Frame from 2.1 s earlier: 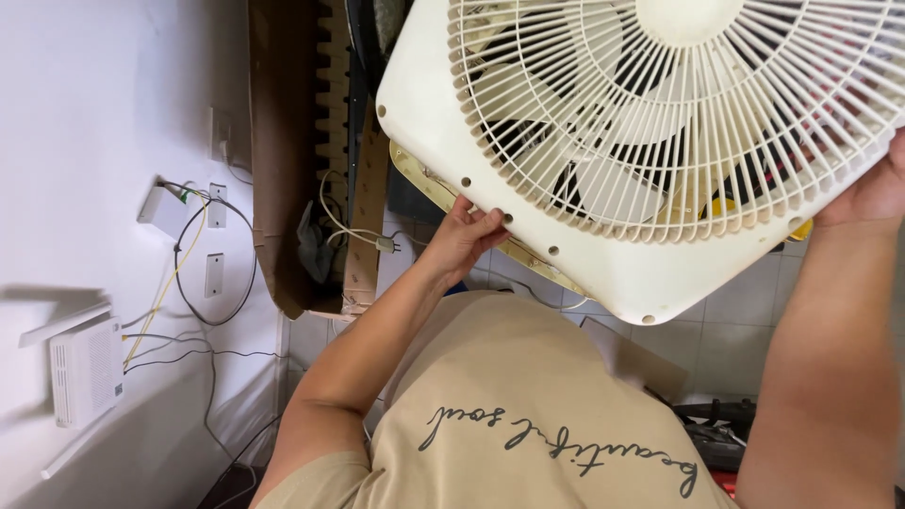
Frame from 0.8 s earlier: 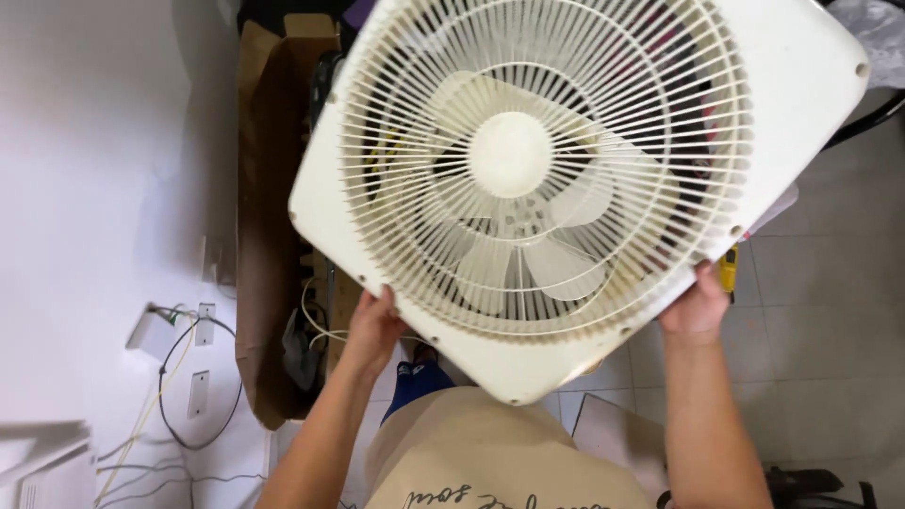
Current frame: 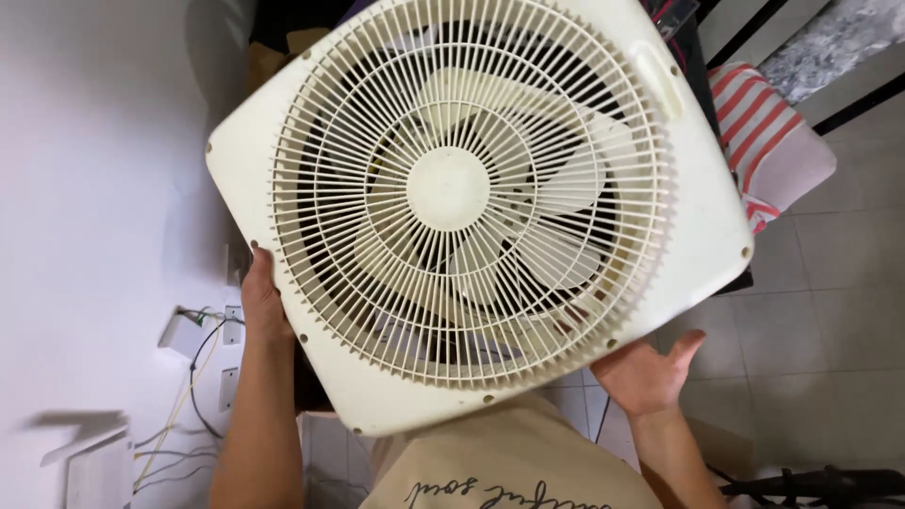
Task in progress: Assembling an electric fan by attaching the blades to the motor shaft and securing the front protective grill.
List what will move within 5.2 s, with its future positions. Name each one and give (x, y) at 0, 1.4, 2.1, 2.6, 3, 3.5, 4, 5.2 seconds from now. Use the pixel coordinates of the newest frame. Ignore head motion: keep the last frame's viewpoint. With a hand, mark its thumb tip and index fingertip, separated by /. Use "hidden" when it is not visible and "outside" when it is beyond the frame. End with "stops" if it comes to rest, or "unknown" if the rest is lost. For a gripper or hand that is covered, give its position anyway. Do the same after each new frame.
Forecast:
white square fan cover with round grille: (448, 188) (503, 182) (520, 202) (514, 201) (520, 206) (519, 203) (516, 195) (407, 161)
left hand: (253, 249)/(283, 241) (371, 129)/(380, 138) (403, 129)/(406, 134) (404, 128)/(399, 135) (400, 126)/(399, 136) (393, 134)/(387, 136) (361, 212)/(350, 209) (364, 218)/(356, 214)
right hand: (704, 329)/(603, 284) (576, 321)/(601, 301) (603, 340)/(598, 342) (602, 331)/(598, 337) (600, 336)/(600, 348) (606, 337)/(599, 347) (603, 330)/(600, 346) (391, 162)/(387, 137)

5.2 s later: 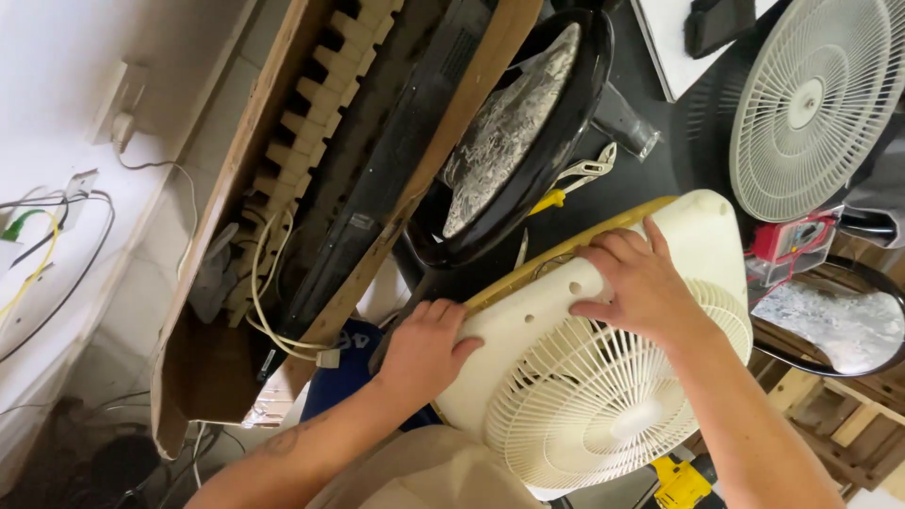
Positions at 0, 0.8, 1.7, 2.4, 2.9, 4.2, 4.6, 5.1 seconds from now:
white square fan cover with round grille: (615, 382) (611, 384) (605, 379) (614, 378) (640, 402) (624, 395) (615, 401) (613, 398)
left hand: (478, 339)/(464, 308) (535, 280)/(529, 286) (529, 265)/(526, 276) (510, 281)/(532, 277) (528, 336)/(518, 280) (532, 303)/(514, 256) (548, 308)/(538, 262) (531, 296)/(520, 259)
right hand: (568, 307)/(581, 253) (563, 328)/(579, 268) (546, 314)/(565, 268) (552, 307)/(564, 253) (701, 394)/(730, 390) (663, 472)/(642, 476) (590, 485)/(621, 470) (638, 469)/(633, 468)

